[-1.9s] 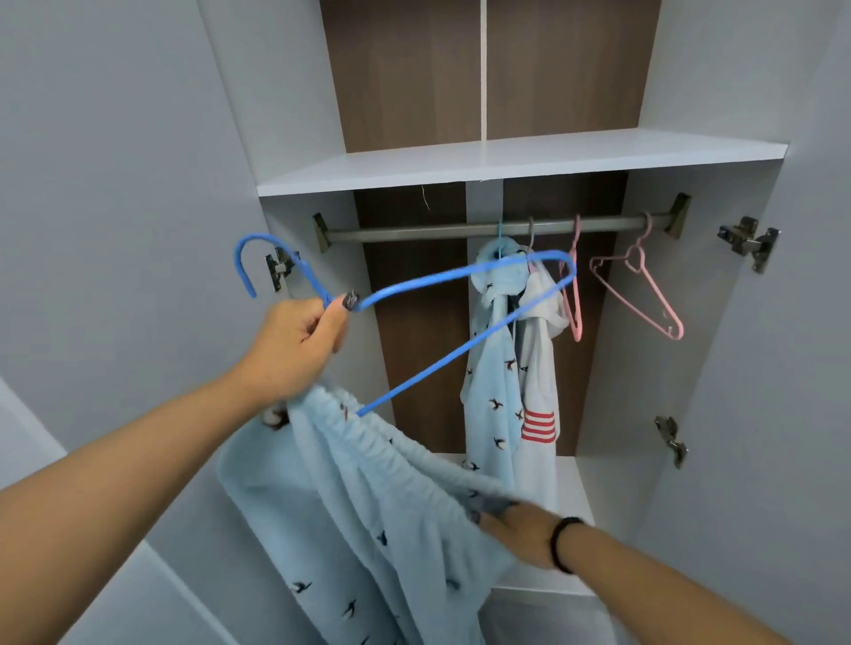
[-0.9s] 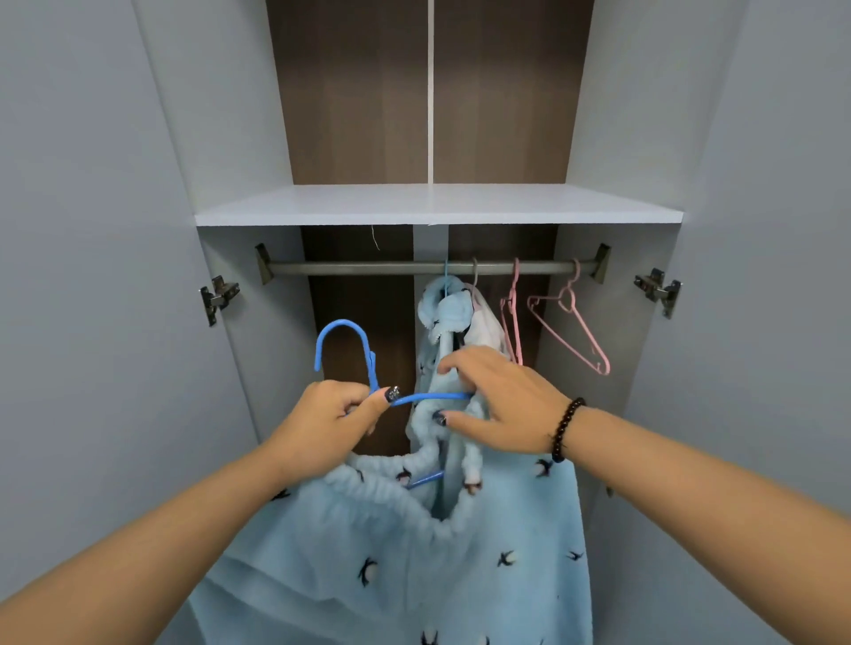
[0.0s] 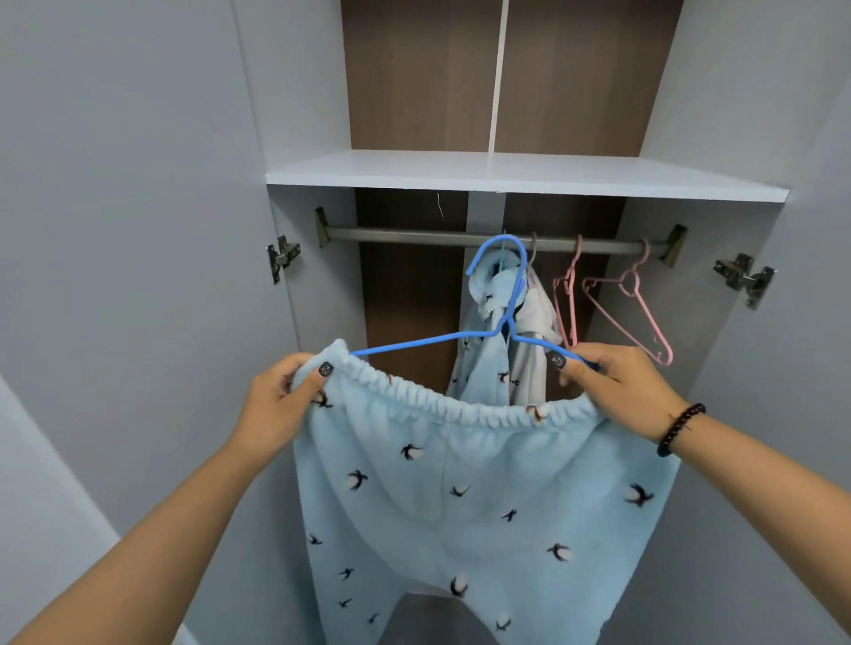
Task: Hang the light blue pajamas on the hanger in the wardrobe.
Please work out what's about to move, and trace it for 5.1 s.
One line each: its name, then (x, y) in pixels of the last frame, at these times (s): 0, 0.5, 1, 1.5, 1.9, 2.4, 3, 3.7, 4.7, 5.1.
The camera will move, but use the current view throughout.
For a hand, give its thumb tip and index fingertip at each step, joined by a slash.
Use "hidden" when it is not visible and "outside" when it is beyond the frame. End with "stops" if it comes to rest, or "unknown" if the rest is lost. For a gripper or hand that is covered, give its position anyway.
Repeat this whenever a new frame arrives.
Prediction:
blue plastic hanger: (505, 335) (536, 359) (518, 343) (510, 359) (528, 346) (571, 255) (593, 235) (481, 331) (388, 262) (372, 280)
light blue pajama pants: (465, 512) (498, 525) (495, 522) (486, 552) (526, 530) (546, 454) (557, 435) (510, 486) (379, 370) (368, 378)
left hand: (326, 366)/(335, 371) (371, 364)/(382, 379) (386, 374)/(404, 353) (379, 388)/(384, 368) (406, 397)/(402, 378) (487, 436)/(469, 442) (510, 467)/(498, 483) (439, 385)/(447, 381) (356, 275)/(366, 273) (353, 273)/(359, 267)
right hand: (561, 360)/(561, 381) (570, 379)/(589, 396) (558, 361)/(569, 393) (552, 382)/(548, 398) (574, 370)/(569, 384) (613, 282)/(612, 303) (622, 261)/(620, 279) (514, 357)/(496, 362) (386, 259)/(377, 255) (370, 282)/(362, 275)

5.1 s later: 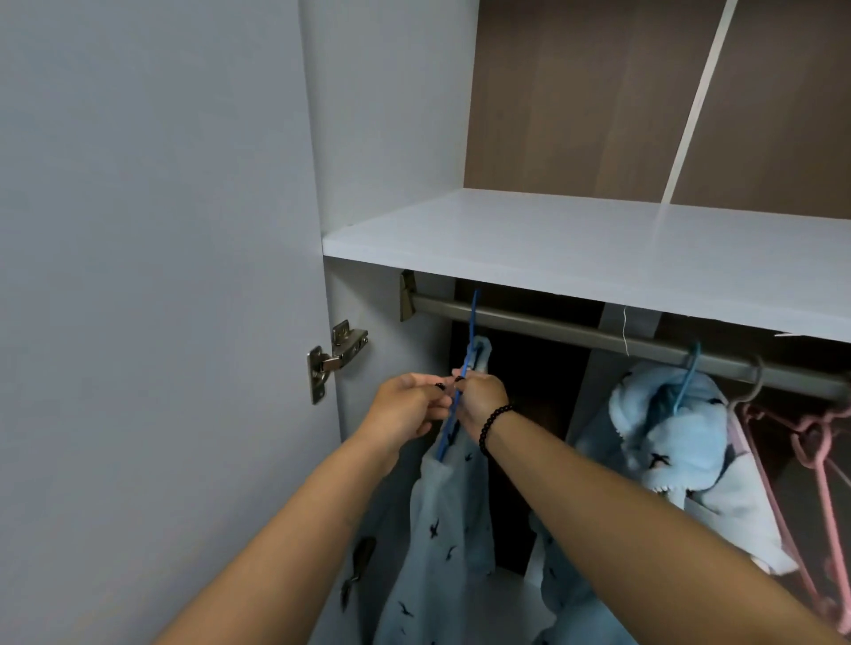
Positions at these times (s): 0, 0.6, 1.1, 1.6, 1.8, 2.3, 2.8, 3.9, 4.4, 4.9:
light blue pajama pants: (436, 539) (465, 469) (465, 469) (465, 469) (465, 469) (465, 469) (465, 469) (465, 469) hidden hidden
light blue hooded pajama top: (625, 479) (625, 479) (698, 548) (621, 530) (556, 512) (475, 498) (500, 507) (449, 545) (449, 545) hidden
white hoodie with red stripes: (738, 512) (738, 512) (722, 604) (658, 566) (605, 554) (519, 523) (529, 527) (517, 518) (517, 518) hidden
left hand: (438, 391)/(449, 384) (554, 398)/(565, 387) (709, 479)/(659, 446) (617, 441)/(601, 434) (555, 421)/(545, 418) (498, 413)/(484, 405) (490, 456)/(478, 440) outside unknown
right hand: (461, 385)/(451, 373) (629, 386)/(622, 368) (718, 487)/(737, 468) (673, 454)/(674, 455) (613, 431)/(611, 427) (539, 422)/(540, 399) (557, 453)/(563, 436) outside unknown

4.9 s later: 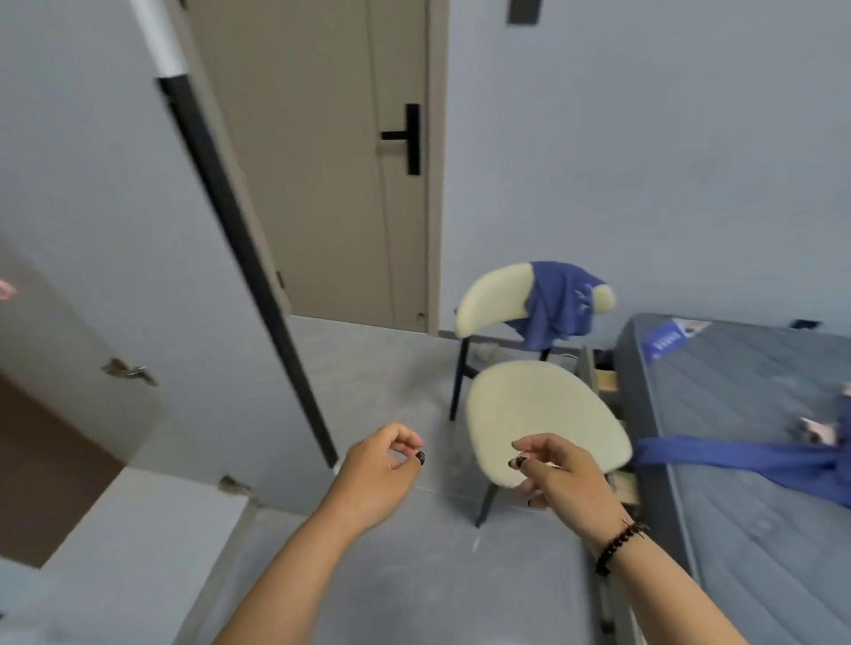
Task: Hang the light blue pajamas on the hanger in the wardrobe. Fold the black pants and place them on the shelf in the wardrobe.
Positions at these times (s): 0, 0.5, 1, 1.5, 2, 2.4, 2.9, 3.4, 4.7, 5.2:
blue-purple garment: (804, 465) (804, 465) (804, 465) (804, 465) (804, 465) (804, 465) (804, 465) outside (727, 411) (752, 326)
left hand: (416, 458)/(422, 450) (711, 468)/(731, 465) (758, 413)/(777, 409) (717, 318)/(729, 315) (708, 314)/(717, 310) (657, 355)/(661, 349) (699, 415)/(706, 410) (849, 466)/outside (727, 402)/(738, 395) (753, 362)/(750, 344)
right hand: (523, 465)/(513, 455) (828, 528)/(810, 511) outside/(844, 452) (775, 351)/(767, 344) (744, 347)/(739, 341) (683, 365)/(677, 361) (731, 414)/(724, 408) outside (804, 374)/(810, 350) (811, 317)/(812, 316)

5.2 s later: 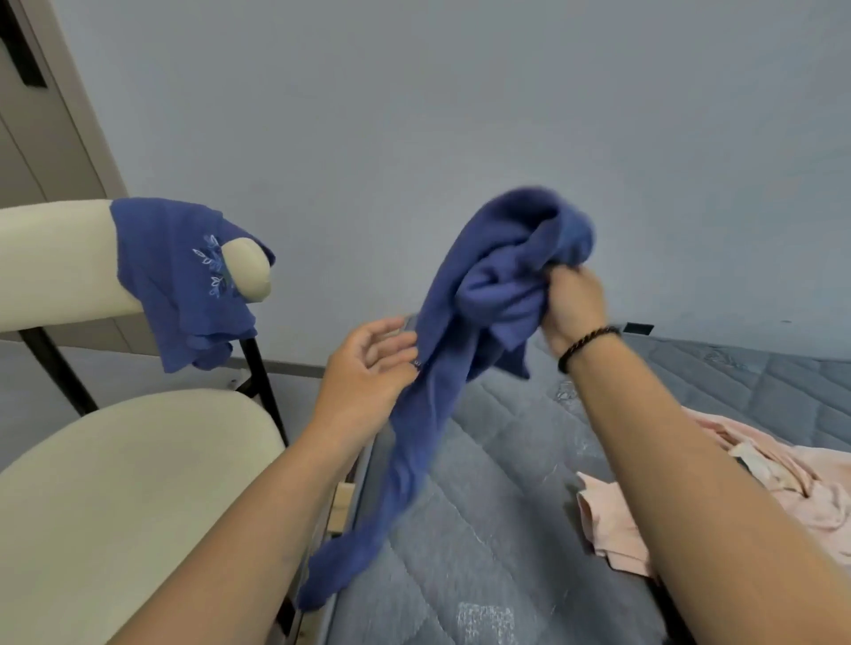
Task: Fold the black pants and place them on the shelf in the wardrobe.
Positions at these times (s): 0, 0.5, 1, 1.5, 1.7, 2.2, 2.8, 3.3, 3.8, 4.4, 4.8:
blue-purple garment: (485, 306) (552, 382) stops
black pants with yellow print: outside outside outside hidden hidden outside (547, 291) (610, 286) (520, 588) (493, 580) (396, 575)
left hand: (408, 367)/(406, 326) (489, 430)/(490, 402) (501, 501)/(510, 473) (578, 620)/(522, 394) outside/(429, 546) (216, 450)/(147, 443) (366, 30)/(347, 25) (372, 344)/(384, 342) outside outside (328, 627)/(353, 644)
right hand: (537, 269)/(536, 266) (614, 445)/(637, 427) (707, 578)/(714, 559) (548, 552)/(538, 519) (439, 607)/(450, 562) (480, 551)/(495, 519) (750, 19)/(729, 11) (778, 358)/(743, 320) outside (719, 592)/(702, 589) outside/(348, 622)

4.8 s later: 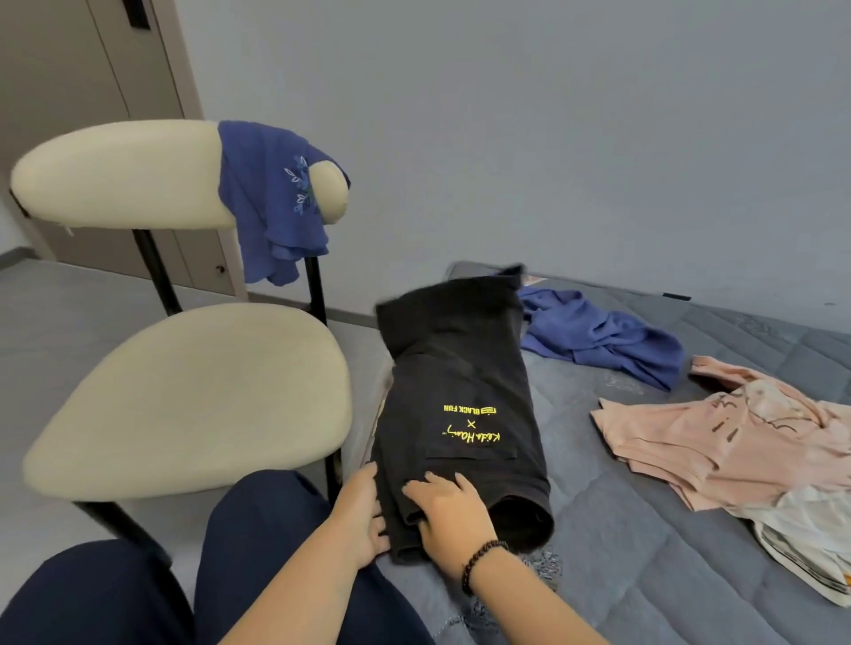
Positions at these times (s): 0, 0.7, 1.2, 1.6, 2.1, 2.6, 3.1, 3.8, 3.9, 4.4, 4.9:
black pants with yellow print: (459, 412) (455, 420) (459, 422) (456, 428) (478, 470) (477, 465) (458, 430) (455, 400) (456, 406) (463, 420) (455, 419)
left hand: (391, 468)/(410, 484) (405, 490)/(409, 484) (408, 495)/(383, 482) (423, 490)/(384, 497) (440, 570)/(437, 568) (414, 466)/(413, 474) (419, 435)/(402, 442) (389, 362)/(393, 366) (392, 371)/(394, 376) (385, 389)/(386, 399) (391, 383)/(384, 394)
right hand: (428, 506)/(404, 472) (464, 532)/(477, 477) (534, 517)/(538, 500) (536, 546)/(522, 517) (610, 622)/(584, 588) (499, 471)/(505, 421) (465, 325)/(460, 326) (485, 318)/(477, 301) (481, 325)/(479, 321) (480, 313)/(493, 316) (423, 409)/(429, 381)

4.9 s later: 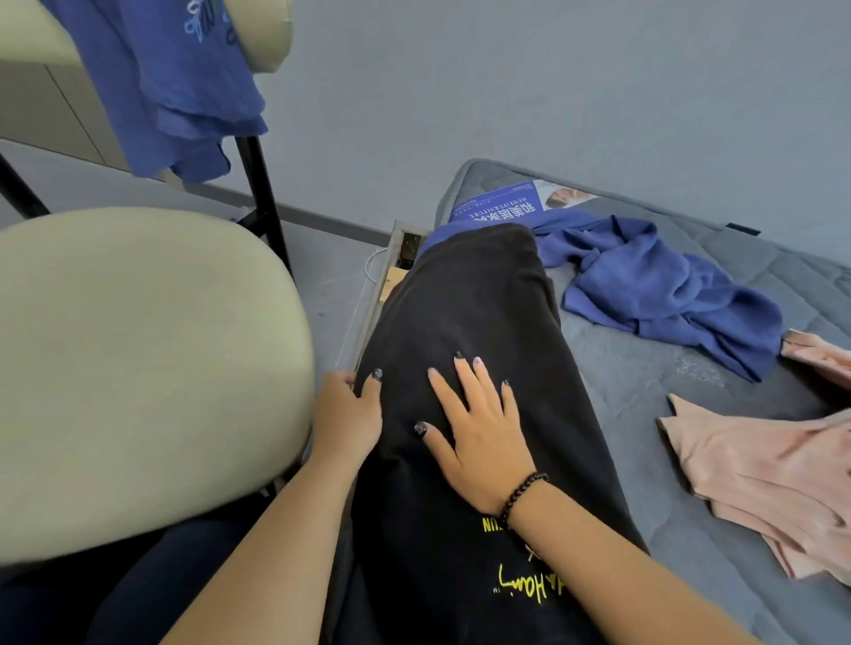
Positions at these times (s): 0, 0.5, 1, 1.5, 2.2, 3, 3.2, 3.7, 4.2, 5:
black pants with yellow print: (472, 432) (499, 463) (516, 510) (519, 549) outside hidden outside (483, 491) (473, 453) (470, 443)
left hand: (374, 365)/(363, 377) (398, 442)/(384, 450) (367, 505)/(345, 496) outside outside outside outside (371, 446)/(321, 379) (417, 435)/(391, 387) (504, 585)/(484, 490)
right hand: (425, 425)/(434, 367) (411, 621)/(432, 530) outside/(478, 578) outside/(670, 611) outside unknown

